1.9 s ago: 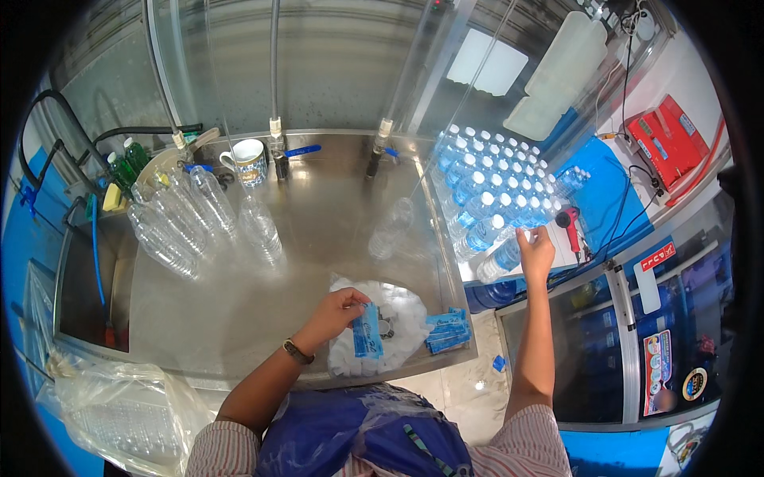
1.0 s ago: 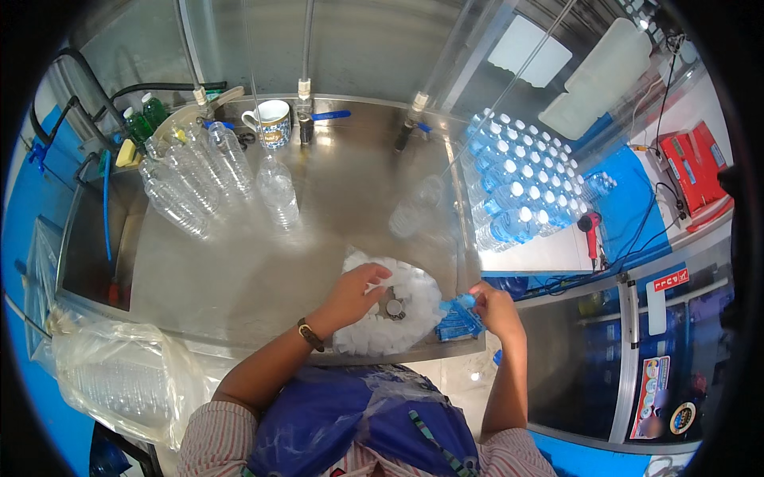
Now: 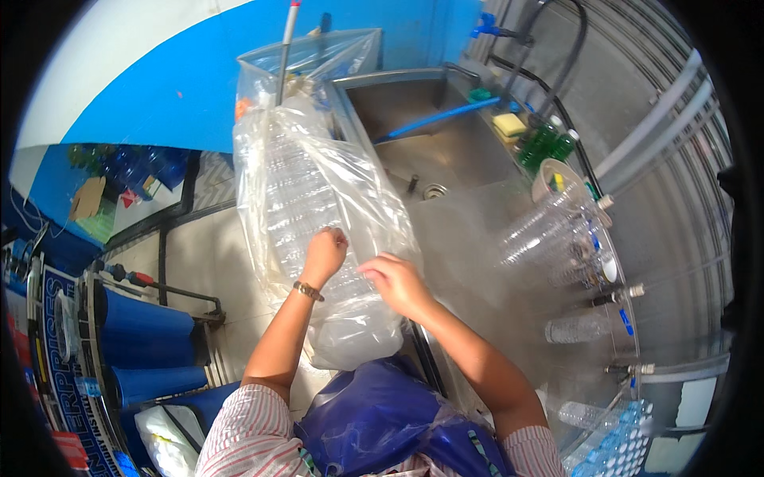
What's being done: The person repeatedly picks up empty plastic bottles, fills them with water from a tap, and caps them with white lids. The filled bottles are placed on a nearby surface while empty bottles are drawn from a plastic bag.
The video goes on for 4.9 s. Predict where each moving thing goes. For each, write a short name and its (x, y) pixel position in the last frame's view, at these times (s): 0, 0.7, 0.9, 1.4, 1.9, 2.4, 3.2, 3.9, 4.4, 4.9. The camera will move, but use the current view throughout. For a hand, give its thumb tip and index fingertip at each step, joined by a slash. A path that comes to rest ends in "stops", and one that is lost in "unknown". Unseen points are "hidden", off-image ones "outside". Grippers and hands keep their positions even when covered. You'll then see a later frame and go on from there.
clear plastic bottle: hidden hidden hidden (554, 281) (577, 262) (577, 262) hidden hidden hidden hidden
bunch of clear plastic bottles: hidden hidden (357, 286) (357, 230) (476, 324) (534, 274) (545, 249) stops
clear plastic bottle: hidden hidden hidden hidden hidden hidden hidden hidden (352, 310) (532, 298)
left hand: (345, 252)/(346, 245) (340, 315)/(341, 299) (345, 313)/(346, 294) (360, 283)/(354, 246) (462, 340)/(464, 326) (510, 252)/(510, 254) (417, 235)/(424, 238) (353, 346)/(348, 323) (344, 323)/(335, 312) (375, 307)/(388, 280)
right hand: (375, 276)/(366, 270) (357, 316)/(350, 293) (363, 317)/(361, 289) (571, 289)/(589, 268) (510, 337)/(510, 307) (523, 307)/(552, 301) (480, 307)/(491, 290) (380, 347)/(363, 334) (371, 314)/(359, 286) (544, 314)/(557, 290)

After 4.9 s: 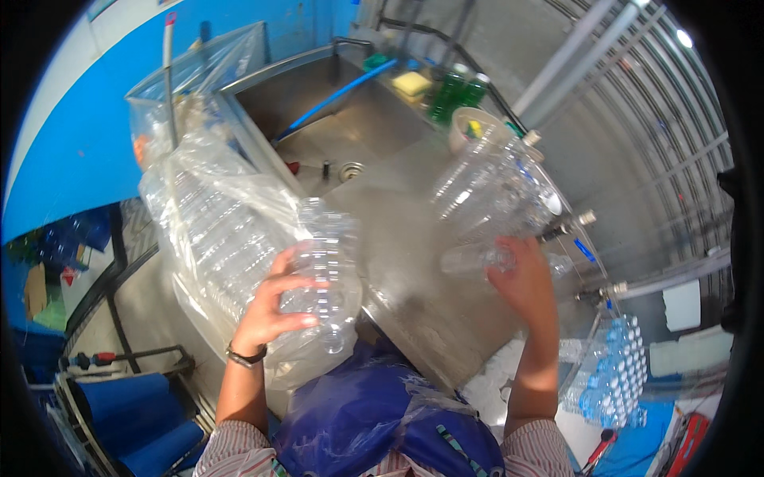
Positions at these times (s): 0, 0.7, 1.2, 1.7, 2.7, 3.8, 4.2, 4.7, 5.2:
clear plastic bottle: (533, 273) (533, 273) (533, 273) (533, 273) (535, 262) (494, 318) (494, 318) (498, 321) (468, 271)
clear plastic bottle: (334, 286) (474, 337) (555, 325) (569, 322) (577, 273) stops
clear plastic bottle: hidden hidden (515, 239) (515, 239) (515, 239) (515, 239) (533, 271) (549, 276) (534, 270)
clear plastic bottle: (313, 256) (431, 318) (448, 240) (445, 231) (464, 230) stops
clear plastic bottle: (477, 259) (521, 244) hidden hidden hidden hidden hidden hidden hidden
white bottle cap: hidden hidden hidden hidden hidden (536, 277) (578, 310) (567, 325) (506, 266)
left hand: (315, 320)/(319, 288) (435, 320)/(434, 311) (418, 231)/(430, 232) (409, 251)/(430, 239) (519, 286)/(519, 246) (481, 267)/(478, 230) (505, 286)/(509, 253) (478, 337)/(499, 300) (468, 292)/(467, 258)
right hand: (495, 272)/(502, 244) (465, 313)/(464, 286) (504, 337)/(530, 321) (525, 328)/(548, 316) (506, 383)/(508, 381) (520, 269)/(514, 258) (537, 314)/(542, 294) (518, 315)/(543, 293) (531, 271)/(554, 253)

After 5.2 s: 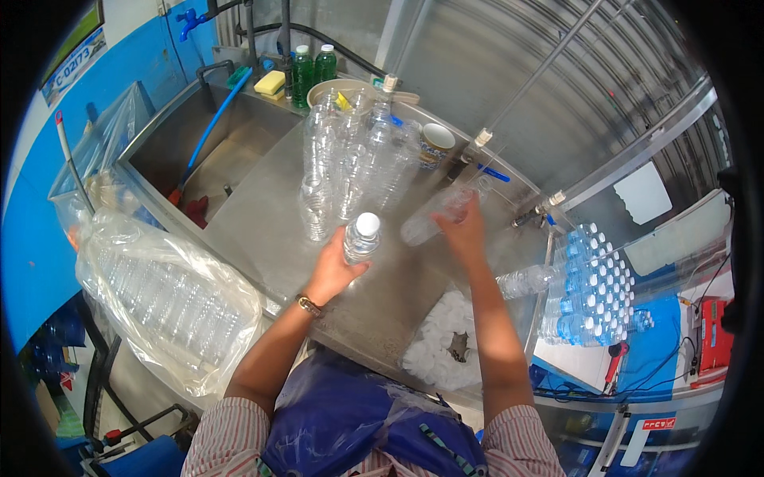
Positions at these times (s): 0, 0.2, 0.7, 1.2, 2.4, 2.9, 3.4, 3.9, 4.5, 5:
clear plastic bottle: (525, 281) (525, 281) (525, 281) (525, 281) (525, 281) (531, 281) (529, 278) (530, 273) (485, 233) (478, 237)
clear plastic bottle: (473, 191) (473, 191) (473, 191) (473, 191) (486, 216) (556, 320) (545, 304) (546, 298) (534, 280) (536, 276)
clear plastic bottle: (436, 215) (435, 210) (413, 248) (471, 238) (433, 218) stops
left hand: (368, 263)/(354, 228) (369, 262)/(355, 228) (368, 262)/(356, 229) (370, 263)/(357, 230) (397, 323)/(399, 307) (492, 300)/(503, 262) (505, 296)/(510, 259) (493, 280)/(507, 250) (472, 254)/(467, 216) (454, 332)/(457, 329)
right hand: (433, 216)/(456, 188) (435, 210)/(462, 184) (434, 211)/(433, 209) (467, 218)/(438, 223) (469, 215)/(502, 190) (544, 318)/(574, 308) (536, 296)/(562, 289) (537, 291)/(562, 281) (526, 275)/(548, 260) (533, 271)/(556, 257)

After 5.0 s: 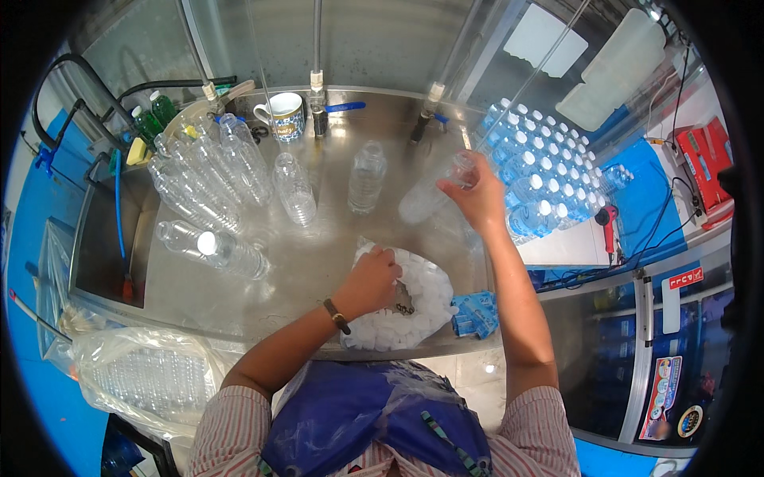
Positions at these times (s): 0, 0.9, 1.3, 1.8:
clear plastic bottle: (437, 188) (463, 223) (495, 244) (452, 203)
white bottle cap: hidden (409, 223) (426, 215) hidden
left hand: (391, 285)/(393, 280) (409, 220)/(411, 221) (421, 208)/(426, 206) (417, 203)/(426, 186)
right hand: (439, 183)/(462, 155) (457, 192)/(431, 196) (485, 211)/(456, 215) (444, 200)/(462, 174)

